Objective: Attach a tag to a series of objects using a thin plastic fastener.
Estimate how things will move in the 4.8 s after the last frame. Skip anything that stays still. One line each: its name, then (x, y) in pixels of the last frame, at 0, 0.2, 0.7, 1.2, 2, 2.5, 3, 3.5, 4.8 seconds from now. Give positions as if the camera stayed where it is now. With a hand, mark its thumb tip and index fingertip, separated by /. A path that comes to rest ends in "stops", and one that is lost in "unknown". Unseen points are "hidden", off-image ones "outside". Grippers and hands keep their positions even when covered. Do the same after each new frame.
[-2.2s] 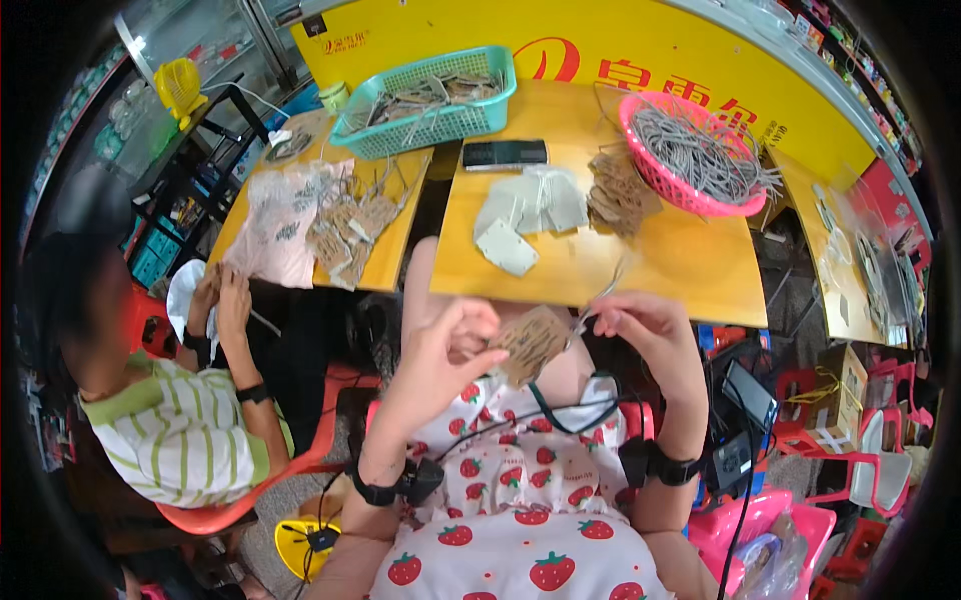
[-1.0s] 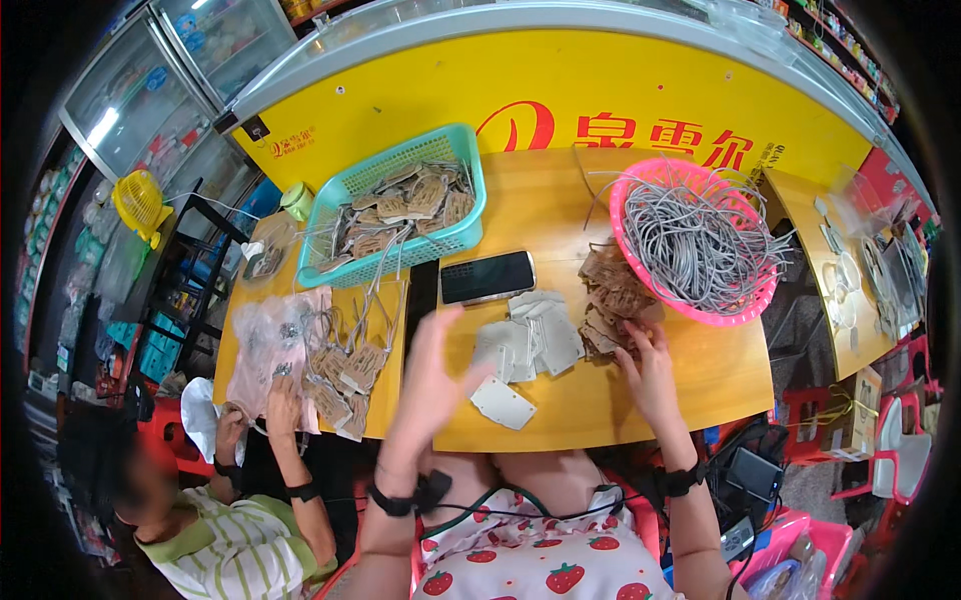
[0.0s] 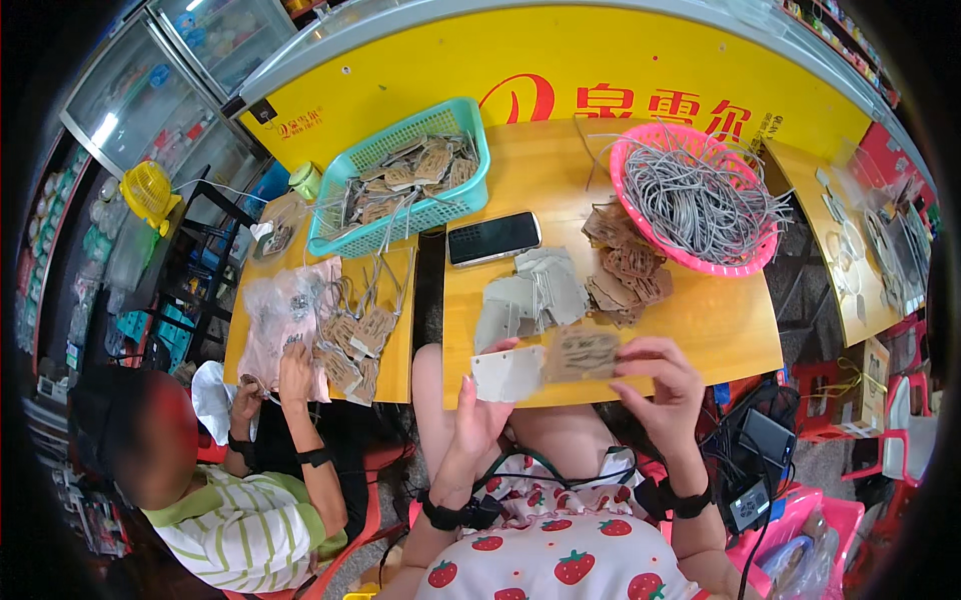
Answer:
pale grey backing card: (508, 374) (499, 388) (518, 390) (527, 388) (533, 388) (526, 382) (552, 393) (535, 389) (615, 492)
brown printed tag: (581, 354) (539, 383) (547, 403) (546, 393) (554, 389) (550, 393) (535, 370) (517, 374) (608, 492)
thin grey cord: hidden hidden hidden hidden hidden hidden hidden (697, 244) (618, 487)
left hand: (460, 373)/(509, 337) (467, 379)/(520, 350) (479, 366)/(537, 367) (506, 373)/(542, 373) (522, 388)/(539, 369) (529, 393)/(539, 375) (547, 393)/(511, 343) (526, 391)/(522, 368) (611, 507)/(605, 493)
right hand: (621, 376)/(626, 363) (578, 413)/(583, 394) (576, 400)/(567, 392) (544, 408)/(546, 381) (550, 418)/(544, 374) (565, 403)/(561, 360) (568, 375)/(569, 372) (691, 249)/(699, 242) (630, 450)/(635, 437)

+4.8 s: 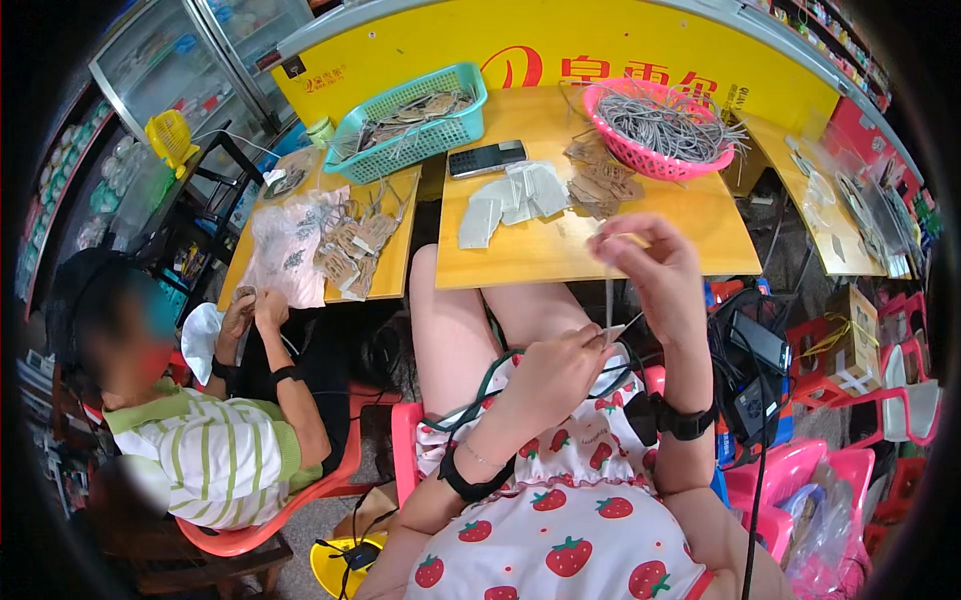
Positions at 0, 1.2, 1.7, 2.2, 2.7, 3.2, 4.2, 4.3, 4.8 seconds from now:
pale grey backing card: (610, 336) hidden (489, 322) (425, 283) (404, 285) hidden hidden hidden hidden
brown printed tag: (602, 339) (467, 290) (454, 284) (381, 270) (361, 268) (445, 284) (254, 317) (255, 316) (436, 303)
thin grey cord: (610, 297) (539, 336) (529, 335) (517, 264) (546, 247) (518, 343) (409, 323) (411, 316) (505, 349)
left hand: (608, 353)/(600, 346) (490, 320)/(466, 278) (485, 312)/(461, 272) (416, 278)/(383, 252) (397, 275)/(361, 252) (485, 309)/(443, 269) (262, 315)/(235, 302) (270, 310)/(236, 298) (496, 319)/(423, 279)
right hand: (613, 246)/(615, 234) (536, 319)/(530, 304) (531, 312)/(520, 296) (624, 261)/(621, 256) (718, 240)/(714, 239) (526, 324)/(518, 322) (546, 324)/(545, 352) (552, 320)/(549, 344) (510, 350)/(517, 307)

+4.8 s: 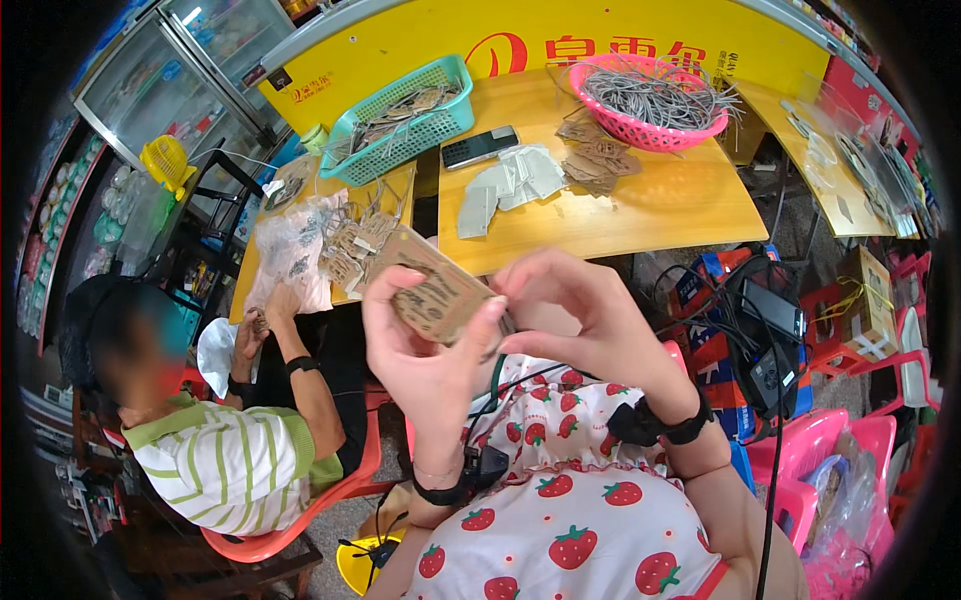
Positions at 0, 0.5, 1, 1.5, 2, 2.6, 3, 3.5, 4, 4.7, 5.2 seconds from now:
pale grey backing card: hidden hidden hidden (442, 293) (526, 277) (522, 284) (524, 286) (535, 289) (533, 288) (520, 274) (520, 259)
brown printed tag: (429, 292) (474, 290) (448, 276) (396, 273) (516, 315) (494, 322) (496, 323) (506, 325) (501, 326) (489, 313) (497, 298)
thin grey cord: (503, 333) (531, 324) (538, 283) (545, 208) (561, 329) (573, 354) (572, 356) (575, 368) (566, 373) (555, 352) (562, 335)
left hand: (492, 304)/(414, 270) (517, 328)/(465, 288) (492, 304)/(450, 273) (440, 289)/(360, 232) (557, 362)/(508, 266) (545, 372)/(470, 278) (548, 378)/(473, 277) (552, 379)/(486, 279) (550, 380)/(482, 274) (546, 365)/(452, 265) (543, 341)/(481, 255)
right hand: (509, 334)/(512, 290) (550, 307)/(546, 300) (598, 287)/(595, 272) (717, 221)/(715, 208) (593, 295)/(595, 273) (569, 309)/(558, 288) (562, 316)/(560, 295) (577, 332)/(566, 314) (571, 336)/(558, 315) (550, 308)/(545, 296) (556, 296)/(546, 284)

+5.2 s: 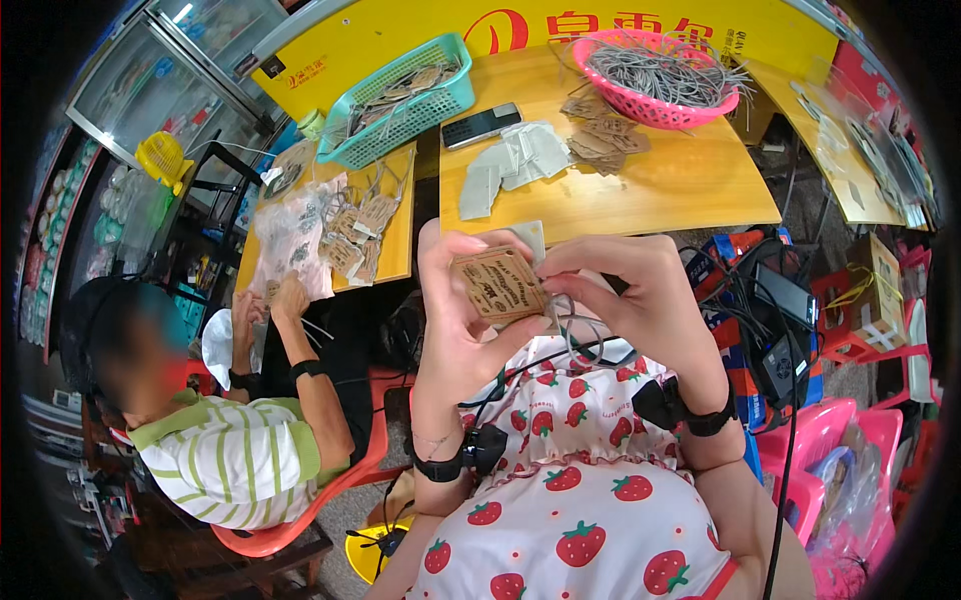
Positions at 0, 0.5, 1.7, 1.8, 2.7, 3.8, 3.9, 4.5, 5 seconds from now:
pale grey backing card: (524, 243) (569, 274) (359, 227) (356, 224) (499, 223) (548, 227) (557, 241) hidden hidden
brown printed tag: (500, 285) (548, 309) (341, 259) (338, 258) (516, 268) (539, 280) (543, 286) (534, 291) (543, 298)
thin grey cord: (571, 324) (639, 241) (527, 228) (527, 226) (561, 275) (578, 298) (581, 308) (590, 364) (566, 371)
left hand: (550, 329)/(482, 239) (565, 351)/(548, 270) (394, 256)/(334, 230) (389, 259)/(329, 229) (550, 291)/(499, 228) (577, 308)/(540, 236) (580, 318)/(551, 244) (567, 329)/(539, 254) (577, 345)/(556, 263)
right hand: (564, 281)/(553, 269) (761, 156)/(740, 145) (683, 229)/(678, 224) (697, 227)/(690, 220) (567, 264)/(567, 249) (573, 279)/(568, 218) (578, 291)/(565, 230) (578, 309)/(559, 249) (593, 303)/(588, 267)

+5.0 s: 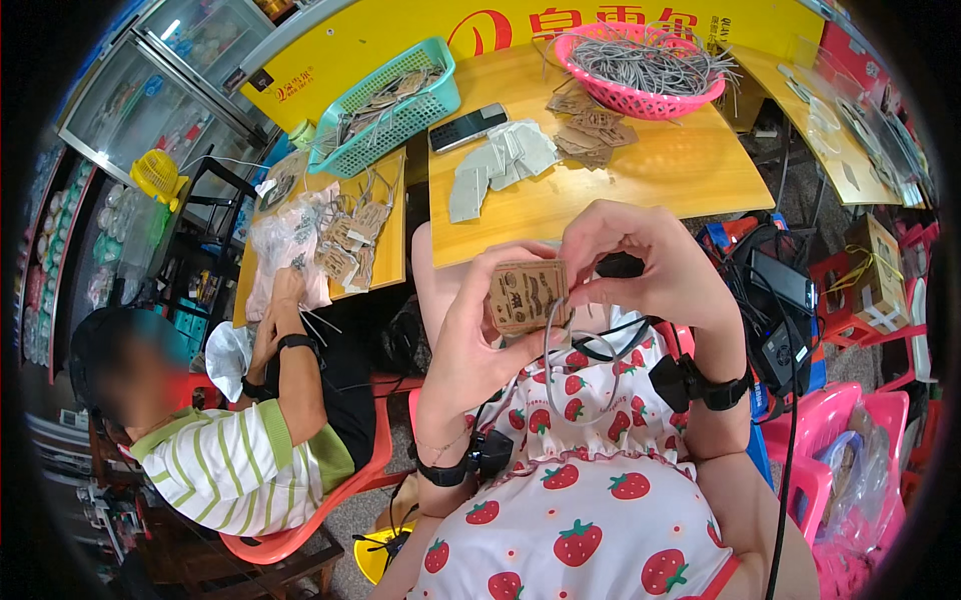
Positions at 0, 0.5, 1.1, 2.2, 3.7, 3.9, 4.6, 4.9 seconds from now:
pale grey backing card: hidden hidden (535, 263) (510, 250) (515, 251) (522, 261) (524, 266) (531, 270)
brown printed tag: (527, 295) (528, 323) (510, 297) (489, 297) (488, 288) (492, 306) (494, 314) (503, 315)
thin grey cord: (553, 367) (593, 268) (664, 229) (567, 244) (535, 297) (542, 325) (542, 332) (551, 333)
left hand: (564, 342)/(538, 260) (552, 375)/(544, 291) (541, 344)/(524, 271) (533, 333)/(492, 266) (538, 319)/(495, 258) (548, 341)/(499, 278) (553, 349)/(499, 287) (557, 348)/(509, 289)
right hand: (576, 299)/(569, 263) (656, 202)/(662, 177) (817, 163)/(817, 141) (612, 228)/(595, 211) (591, 236)/(587, 210) (568, 250)/(566, 223) (566, 254)/(566, 230) (561, 262)/(573, 235)

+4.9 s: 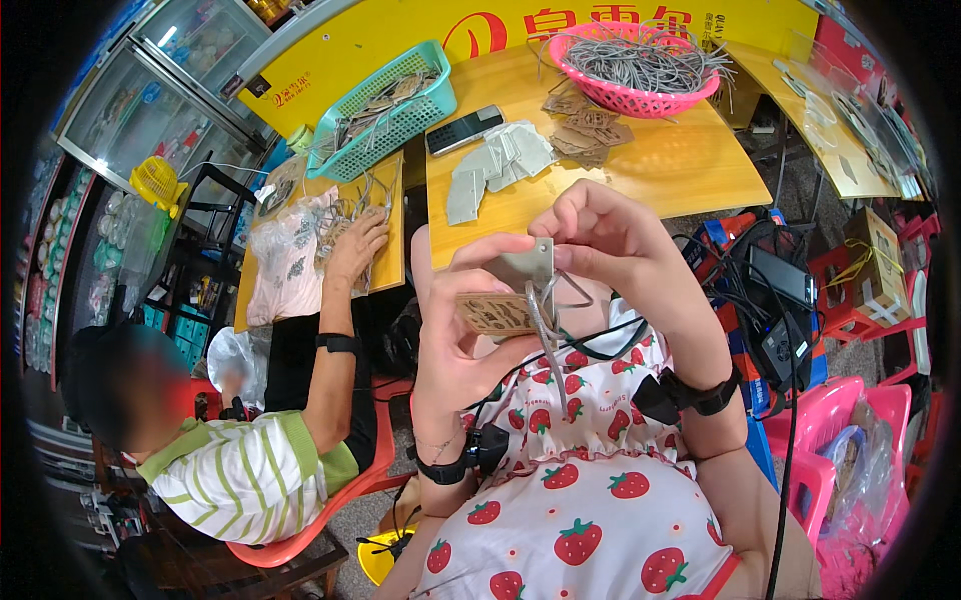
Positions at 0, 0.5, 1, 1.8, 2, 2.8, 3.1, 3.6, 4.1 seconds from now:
pale grey backing card: (526, 268) (527, 264) (537, 265) (485, 226) (447, 251) (502, 226) (494, 229) (508, 236) (550, 269)
brown printed tag: (499, 313) (502, 305) (518, 298) (469, 262) (425, 254) (505, 266) (512, 267) (527, 276) (548, 297)
thin grey cord: (547, 330) (551, 323) (571, 297) (535, 241) (545, 211) (520, 201) (508, 200) (518, 187) (596, 248)
left hand: (553, 345)/(503, 287) (547, 336)/(508, 279) (541, 335)/(529, 273) (501, 302)/(470, 233) (462, 278)/(413, 223) (537, 298)/(476, 212) (542, 296)/(499, 226) (542, 290)/(529, 230) (551, 316)/(535, 245)
right hand: (555, 260)/(567, 233) (558, 256)/(554, 230) (580, 218)/(573, 213) (585, 258)/(580, 232) (667, 203)/(662, 197) (565, 243)/(554, 222) (555, 237)/(554, 221) (556, 244)/(560, 209) (634, 203)/(627, 192)

